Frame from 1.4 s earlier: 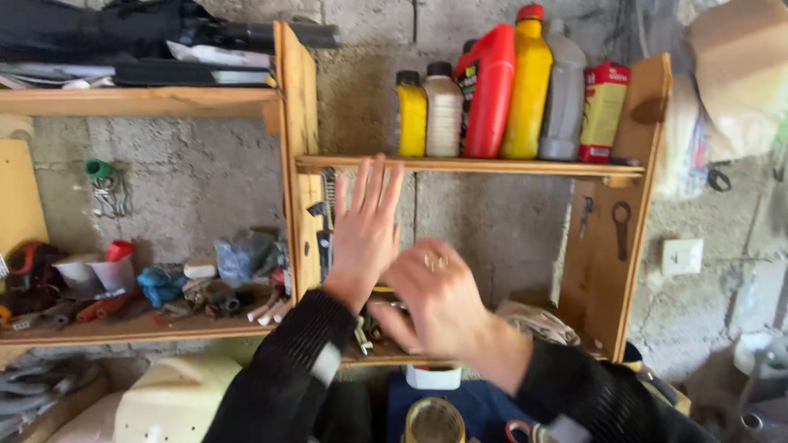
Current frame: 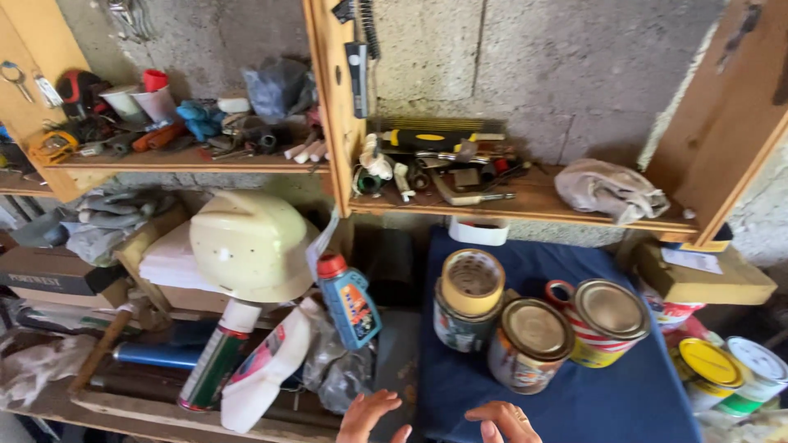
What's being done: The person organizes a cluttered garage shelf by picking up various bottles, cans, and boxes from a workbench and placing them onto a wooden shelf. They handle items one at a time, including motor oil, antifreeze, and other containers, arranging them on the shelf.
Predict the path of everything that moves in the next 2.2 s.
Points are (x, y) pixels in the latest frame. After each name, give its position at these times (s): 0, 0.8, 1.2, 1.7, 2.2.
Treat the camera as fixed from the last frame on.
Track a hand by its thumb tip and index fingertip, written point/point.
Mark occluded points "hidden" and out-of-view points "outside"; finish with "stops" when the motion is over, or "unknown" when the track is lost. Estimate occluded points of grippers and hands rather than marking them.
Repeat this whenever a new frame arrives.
blue motor oil bottle with red cap: (350, 303) (353, 303) (378, 344) (428, 337) (540, 120)
left hand: (408, 423)/(398, 400) (362, 313)/(316, 283) (379, 357)/(343, 290) (388, 392)/(369, 284) (388, 149)/(342, 75)
right hand: (485, 419)/(468, 416) (431, 421)/(421, 422) (422, 407)/(452, 357) (434, 393)/(443, 344) (519, 207)/(576, 161)

